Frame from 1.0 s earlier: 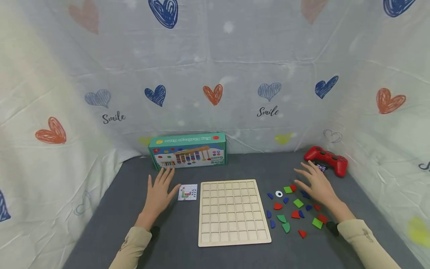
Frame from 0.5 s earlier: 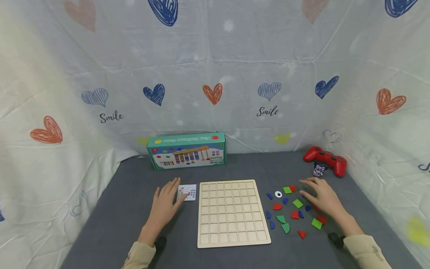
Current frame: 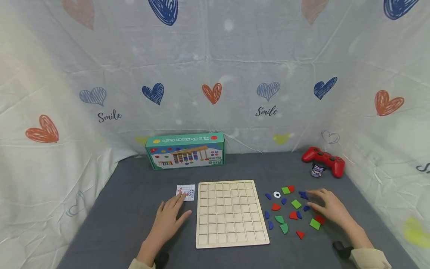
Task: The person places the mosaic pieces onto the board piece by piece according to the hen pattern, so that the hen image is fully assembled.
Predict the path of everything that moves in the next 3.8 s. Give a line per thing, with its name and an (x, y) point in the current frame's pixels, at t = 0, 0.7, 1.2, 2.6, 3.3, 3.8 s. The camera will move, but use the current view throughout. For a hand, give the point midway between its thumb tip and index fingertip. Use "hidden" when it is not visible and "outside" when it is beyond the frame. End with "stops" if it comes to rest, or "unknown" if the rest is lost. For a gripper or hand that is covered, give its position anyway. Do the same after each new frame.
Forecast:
small red triangle piece: (315, 208) (315, 208) (314, 208) (291, 200) (276, 197) (258, 195)
left hand: (186, 203) (196, 217) stops
right hand: (306, 199) (312, 209) (312, 211) (288, 203) (273, 200) (256, 198)

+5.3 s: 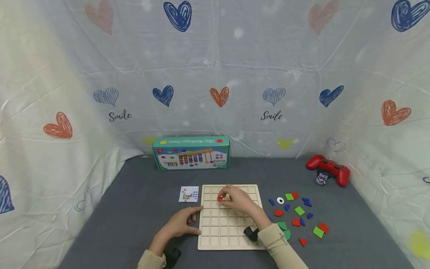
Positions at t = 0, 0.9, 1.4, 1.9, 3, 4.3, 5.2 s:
small red triangle piece: (220, 200) (209, 202) stops
right hand: (218, 201) (206, 204) (206, 205) (208, 204) (225, 200) (272, 196) (291, 198)

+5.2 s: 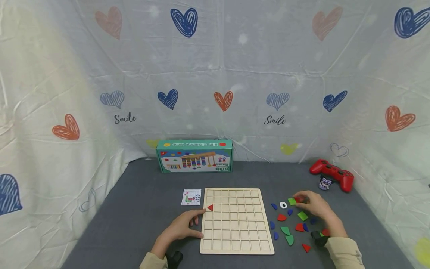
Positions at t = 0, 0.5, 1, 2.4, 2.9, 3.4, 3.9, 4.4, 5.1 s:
red quarter-circle piece: (298, 200) (298, 200) (298, 200) (289, 196) (276, 197) (263, 198) (251, 199) (241, 200) (229, 199)
right hand: (294, 203) (295, 202) (295, 203) (286, 199) (273, 199) (260, 200) (248, 202) (237, 202) (226, 202)

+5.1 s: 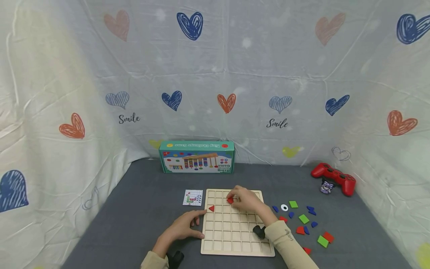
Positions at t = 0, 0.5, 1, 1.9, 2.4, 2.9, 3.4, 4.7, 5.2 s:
red quarter-circle piece: (230, 200) (224, 202) (224, 203) (221, 201) stops
right hand: (227, 203) (222, 204) (222, 204) (220, 201) (220, 202) (218, 203) (217, 203) (225, 202) (238, 202)

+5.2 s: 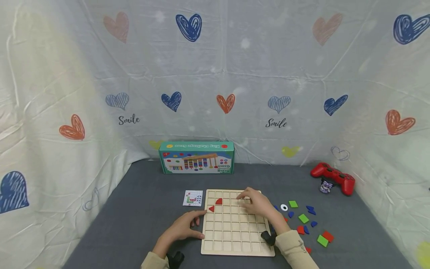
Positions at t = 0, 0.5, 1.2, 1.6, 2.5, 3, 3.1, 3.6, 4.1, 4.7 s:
round white eye piece with black dot: (284, 208) hidden hidden (284, 208) (281, 207) (270, 205) (268, 205) (253, 204) (242, 205) (228, 204)
right hand: (237, 202) (252, 204) (272, 206) (279, 209) (278, 208) (267, 206) (264, 205) (250, 205) (238, 206) (225, 205)

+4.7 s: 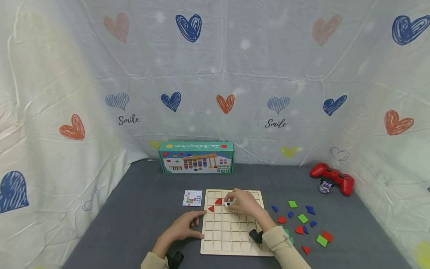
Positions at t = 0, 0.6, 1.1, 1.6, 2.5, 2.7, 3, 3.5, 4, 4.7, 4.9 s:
round white eye piece with black dot: (228, 204) (221, 206) stops
right hand: (224, 205) (217, 207) (218, 208) (216, 209) (215, 206) (215, 206) (217, 205) (228, 204) (246, 200) (275, 201) (282, 203)

